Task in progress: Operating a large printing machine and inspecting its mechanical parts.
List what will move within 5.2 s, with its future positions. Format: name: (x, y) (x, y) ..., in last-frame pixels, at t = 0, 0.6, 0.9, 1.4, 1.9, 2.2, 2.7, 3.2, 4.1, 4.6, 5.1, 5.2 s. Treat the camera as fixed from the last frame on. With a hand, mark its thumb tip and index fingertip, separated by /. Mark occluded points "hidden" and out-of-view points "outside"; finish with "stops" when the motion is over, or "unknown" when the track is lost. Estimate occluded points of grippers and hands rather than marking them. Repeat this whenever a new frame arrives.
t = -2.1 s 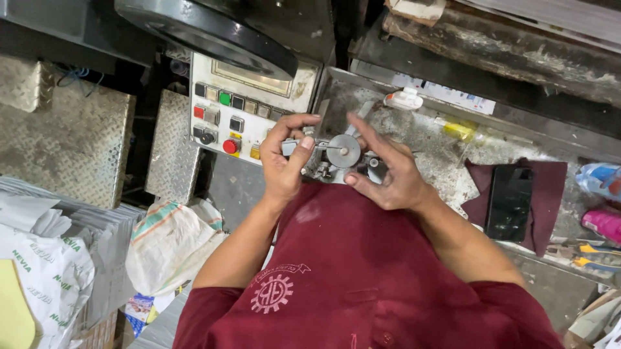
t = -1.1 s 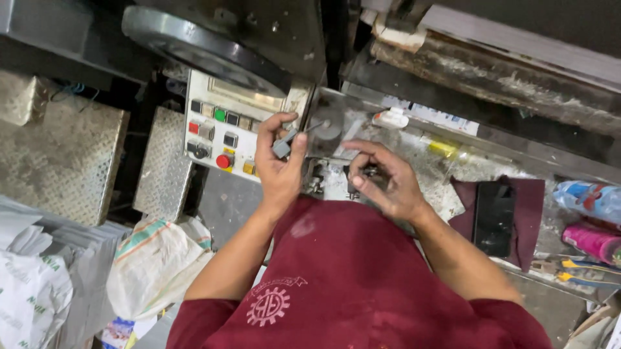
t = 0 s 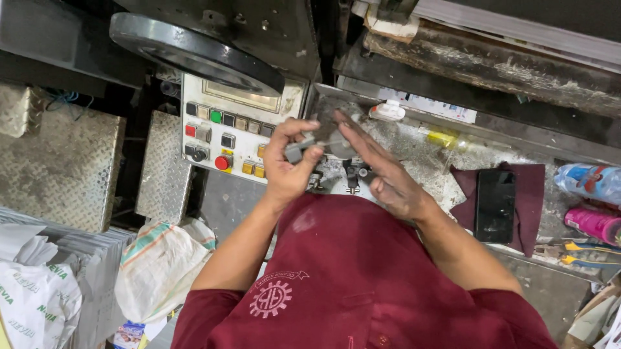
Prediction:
small metal guide wheel on bracket arm: (319, 144) (312, 137) (320, 149) (329, 163) (343, 142) (334, 153) (318, 143) (322, 149) (315, 146) (331, 157) (319, 141) (323, 147)
left hand: (322, 147)/(311, 126) (314, 140)/(302, 118) (317, 151)/(307, 127) (338, 176)/(327, 147) (341, 150)/(337, 142) (295, 117)/(331, 143) (281, 113)/(318, 140) (281, 115)/(317, 144) (278, 115)/(307, 142) (297, 121)/(323, 150) (285, 115)/(312, 139) (291, 119)/(317, 140)
right hand: (375, 182)/(346, 128) (376, 177)/(360, 121) (349, 175)/(356, 121) (347, 174)/(360, 151) (347, 164)/(368, 125) (349, 177)/(354, 133) (376, 127)/(380, 114) (354, 175)/(356, 146) (378, 165)/(369, 144) (339, 185)/(346, 145) (352, 170)/(352, 132) (356, 172)/(349, 127)

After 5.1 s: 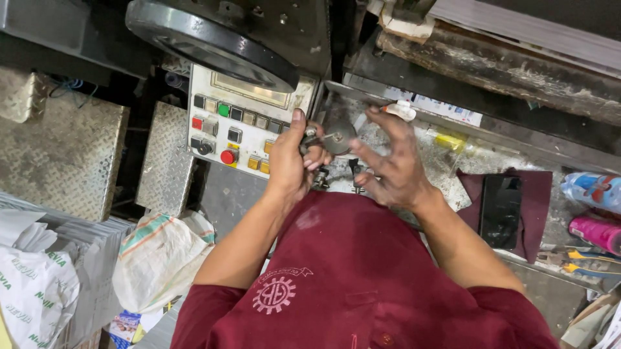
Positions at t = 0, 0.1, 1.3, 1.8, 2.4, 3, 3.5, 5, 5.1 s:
small metal guide wheel on bracket arm: (326, 139) (330, 145) (328, 145) (339, 135) (343, 142) (336, 151) (345, 142) (346, 153) (345, 152)
left hand: (292, 111)/(319, 137) (298, 115)/(323, 138) (307, 119)/(329, 136) (310, 121)/(338, 135) (326, 128)/(346, 137) (330, 133)/(351, 154) (338, 137)/(361, 171) (344, 158)/(341, 145) (348, 161)/(343, 143)
right hand: (359, 170)/(361, 131) (363, 172)/(359, 126) (359, 183)/(364, 132) (356, 148)/(364, 110) (366, 140)/(367, 118) (362, 139)/(366, 130) (366, 133)/(367, 129) (364, 171)/(372, 130) (365, 170)/(370, 130)

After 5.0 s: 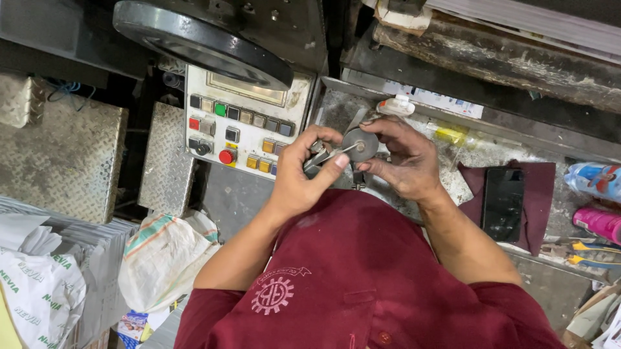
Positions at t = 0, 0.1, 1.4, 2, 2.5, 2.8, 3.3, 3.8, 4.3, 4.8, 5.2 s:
small metal guide wheel on bracket arm: (343, 151) (342, 150) (336, 152) (336, 154) (336, 153) (325, 162) (337, 159) (333, 146) (347, 131) (347, 136) (352, 134)
left hand: (341, 157)/(338, 143) (345, 159)/(340, 141) (345, 158)/(330, 143) (343, 161)/(329, 148) (342, 161)/(329, 147) (342, 168)/(329, 158) (346, 163)/(335, 149) (336, 148)/(327, 140) (343, 156)/(331, 116) (322, 132)/(335, 119) (323, 134)/(337, 117)
right hand: (362, 169)/(368, 128) (363, 168)/(367, 127) (379, 147)/(375, 132) (380, 138)/(371, 123) (381, 146)/(369, 127) (353, 169)/(334, 155) (363, 156)/(364, 136) (356, 161)/(359, 127) (358, 150)/(368, 119) (387, 138)/(370, 117) (386, 136)/(378, 112)

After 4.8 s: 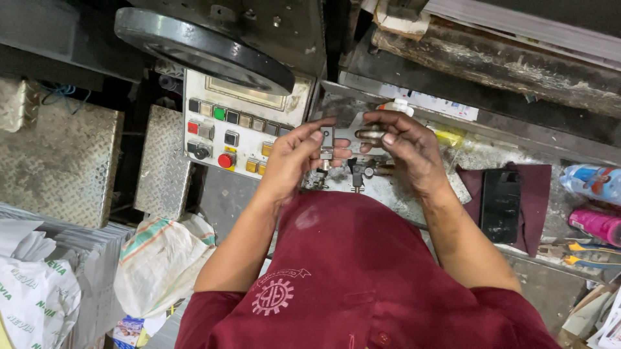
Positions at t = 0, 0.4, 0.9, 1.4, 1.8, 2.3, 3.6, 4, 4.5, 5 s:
small metal guide wheel on bracket arm: (346, 137) (351, 135) (354, 134) (349, 146) (343, 148) (333, 151) (348, 163) (341, 157) (341, 156) (348, 161)
left hand: (321, 133)/(334, 120) (323, 135)/(336, 118) (326, 136)/(337, 116) (343, 151)/(341, 132) (341, 151)/(334, 123) (322, 150)/(315, 127) (341, 164)/(335, 137) (338, 159)/(330, 132) (338, 157)/(334, 134) (345, 162)/(340, 138)
right hand: (385, 139)/(369, 119) (384, 137)/(376, 113) (383, 140)/(383, 113) (367, 159)/(371, 122) (357, 170)/(376, 121) (374, 168)/(383, 139) (355, 188)/(358, 141) (359, 189)/(361, 144) (363, 182)/(365, 141) (352, 190)/(367, 146)

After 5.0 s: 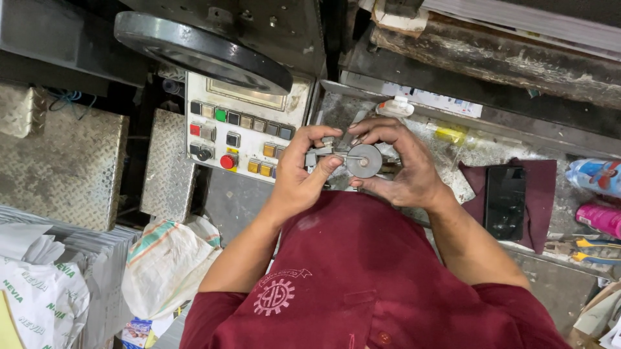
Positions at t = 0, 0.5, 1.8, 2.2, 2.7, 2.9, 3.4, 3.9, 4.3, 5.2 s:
small metal guide wheel on bracket arm: (344, 158) (345, 163) (332, 142) (331, 143) (333, 141) (333, 140) (330, 140) (331, 141) (330, 143) (327, 145)
left hand: (341, 159)/(335, 134) (340, 167)/(332, 140) (314, 130)/(328, 132) (316, 129)/(321, 137) (318, 131)/(322, 134) (318, 131)/(321, 133) (316, 132)/(319, 134) (318, 134)/(321, 136) (316, 133)/(320, 137) (312, 137)/(320, 137)
right hand: (350, 187)/(363, 141) (364, 188)/(374, 146) (357, 174)/(357, 134) (360, 155)/(360, 128) (366, 147)/(363, 119) (364, 147)/(369, 115) (361, 148)/(360, 119) (368, 145)/(364, 123) (368, 145)/(367, 120) (361, 150)/(355, 127)

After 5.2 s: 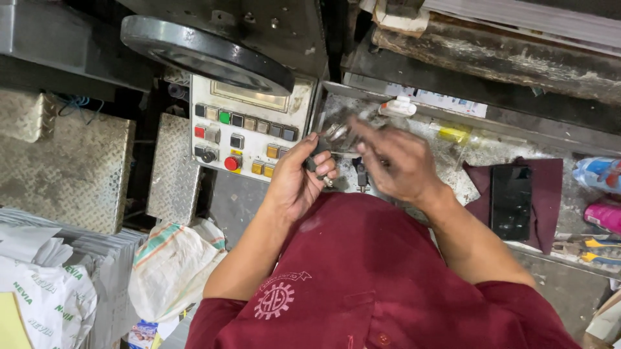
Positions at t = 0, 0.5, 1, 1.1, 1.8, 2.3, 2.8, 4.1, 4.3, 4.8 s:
small metal guide wheel on bracket arm: (326, 145) (328, 149) (333, 155) (330, 157) (338, 161) (338, 162) (344, 165) (338, 165) (337, 158) (350, 142)
left hand: (311, 138)/(319, 138) (305, 148)/(313, 135) (328, 161)/(316, 134) (326, 159)/(315, 136) (323, 161)/(323, 163) (327, 165)/(329, 169) (323, 171)/(324, 171) (339, 162)/(304, 117) (334, 157)/(300, 120) (326, 148)/(313, 125)
right hand: (360, 150)/(353, 127) (339, 170)/(343, 125) (349, 170)/(360, 136) (348, 172)/(356, 140) (354, 172)/(362, 150) (358, 170)/(363, 154) (366, 165)/(368, 162) (348, 172)/(342, 154) (345, 173)/(341, 153) (365, 156)/(350, 124)

